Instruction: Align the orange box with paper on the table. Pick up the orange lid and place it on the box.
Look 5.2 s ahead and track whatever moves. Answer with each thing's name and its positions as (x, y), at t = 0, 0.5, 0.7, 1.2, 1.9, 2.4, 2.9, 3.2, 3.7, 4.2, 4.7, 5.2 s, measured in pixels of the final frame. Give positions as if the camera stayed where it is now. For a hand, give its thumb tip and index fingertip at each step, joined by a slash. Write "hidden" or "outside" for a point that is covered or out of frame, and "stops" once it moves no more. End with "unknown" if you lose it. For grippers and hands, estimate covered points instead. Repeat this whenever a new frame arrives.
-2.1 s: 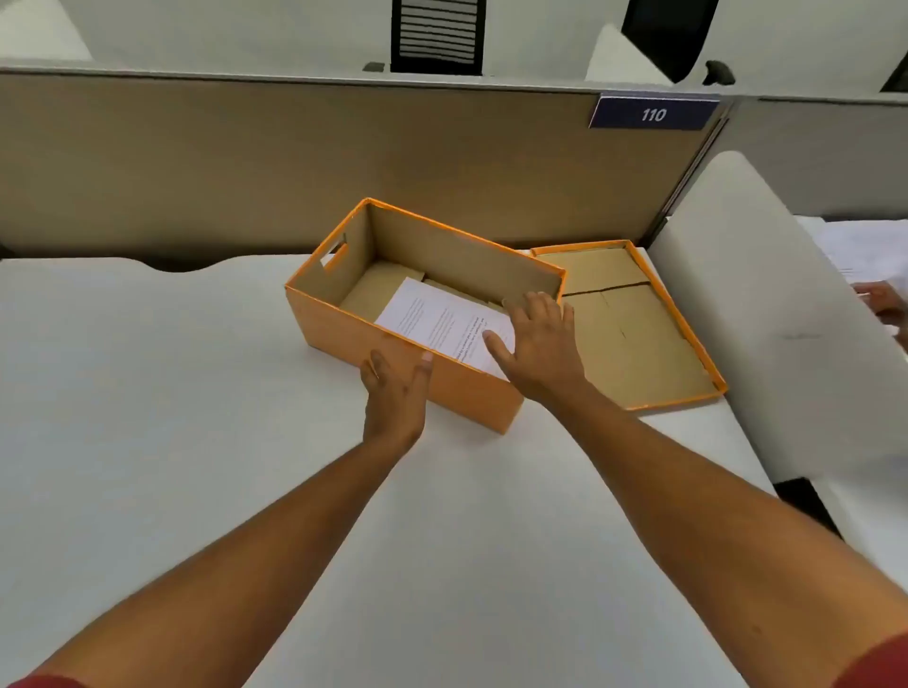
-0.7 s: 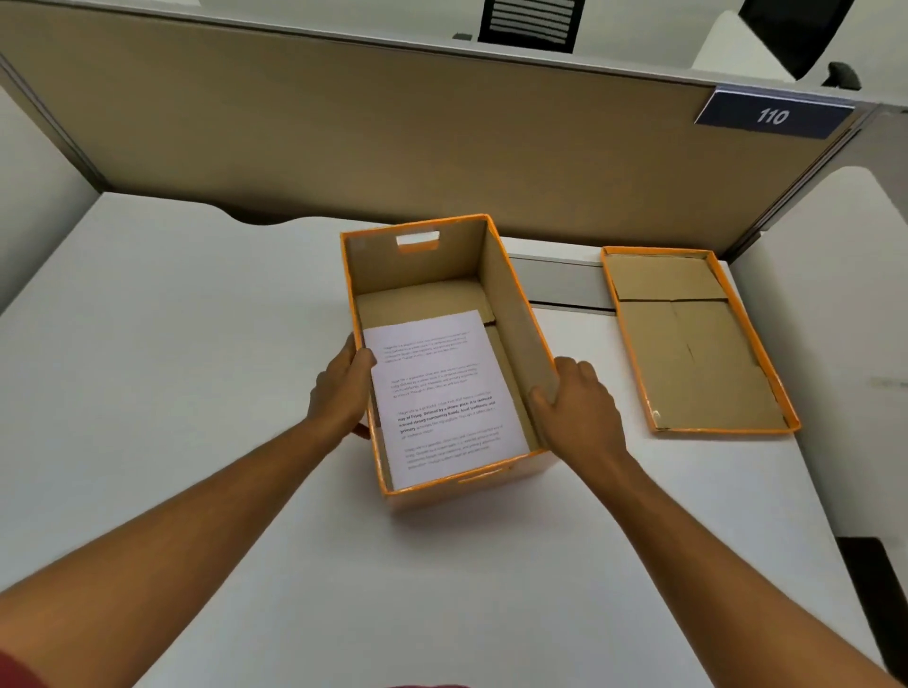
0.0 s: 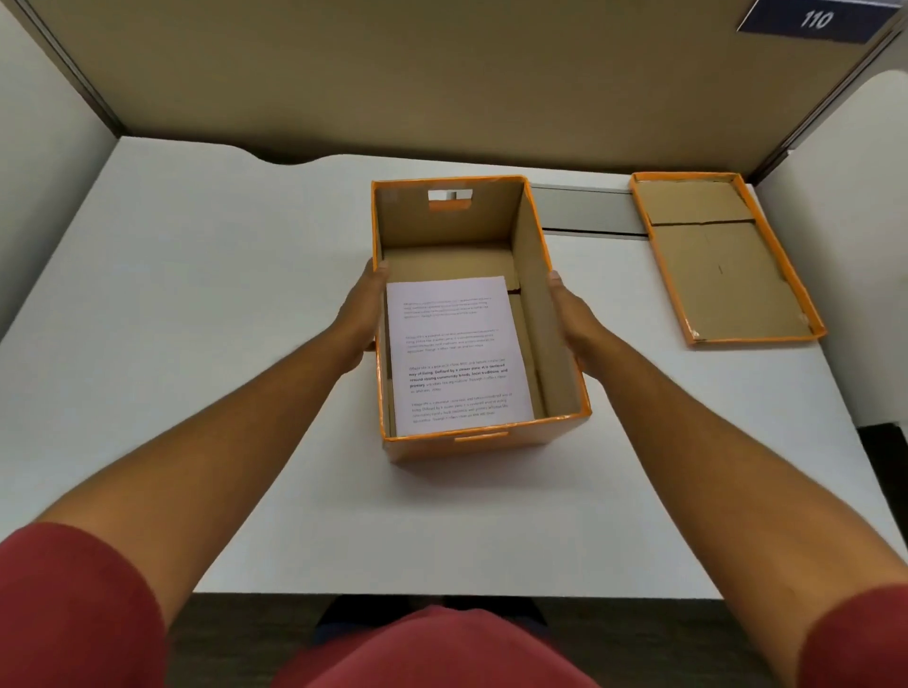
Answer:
orange cardboard box: (472, 319) (438, 368) (437, 367) (417, 393) (417, 390) (393, 387) stops
orange box lid: (724, 258) (724, 258) (724, 258) (724, 258) (724, 258) (724, 258) (721, 258) (711, 283) (676, 325) (665, 377) (671, 341) (628, 311)
left hand: (385, 260)/(381, 264) (348, 315)/(346, 305) (345, 301)/(346, 294) (321, 328)/(325, 319) (321, 324)/(314, 307) (484, 324)/(486, 279) (643, 334)/(631, 305) (632, 335)/(612, 310) (648, 322)/(623, 306) (618, 381)/(616, 359) (693, 307)/(667, 291) (714, 277)/(696, 270)
right hand: (553, 267)/(540, 285) (528, 342)/(521, 351) (533, 332)/(510, 344) (512, 356)/(517, 363) (502, 344)/(505, 358) (572, 324)/(571, 321) (687, 354)/(699, 341) (663, 402)/(674, 372) (730, 332)/(752, 315) (729, 378)/(762, 366) (797, 315)/(816, 284) (714, 331)/(705, 316)

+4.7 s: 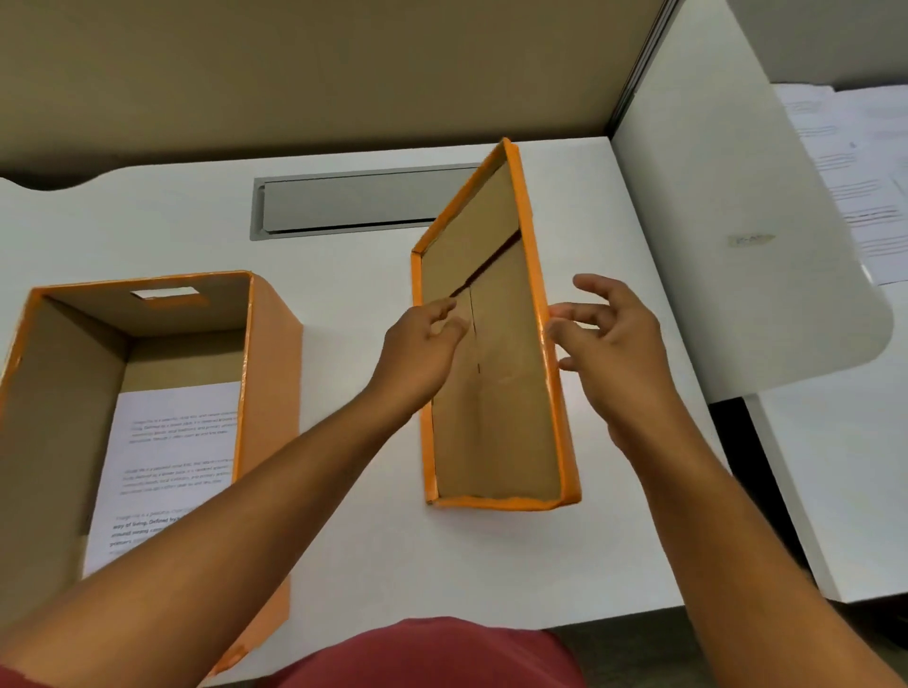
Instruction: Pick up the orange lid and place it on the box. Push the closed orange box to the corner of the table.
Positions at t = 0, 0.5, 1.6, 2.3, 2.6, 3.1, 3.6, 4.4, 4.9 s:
orange cardboard box: (153, 454) (153, 454) hidden hidden hidden hidden hidden (81, 424) outside
orange box lid: (492, 340) (426, 321) (96, 462) (108, 470) (113, 469) (166, 452) (177, 457) outside outside
left hand: (462, 314)/(449, 293) (443, 287)/(435, 277) outside outside outside outside (7, 281)/(31, 279) outside outside
right hand: (551, 318)/(577, 273) (488, 339)/(486, 320) (177, 470)/(227, 420) (175, 477)/(222, 432) (192, 475)/(242, 432) (214, 293)/(247, 270) (229, 262)/(247, 262) outside/(105, 343) outside

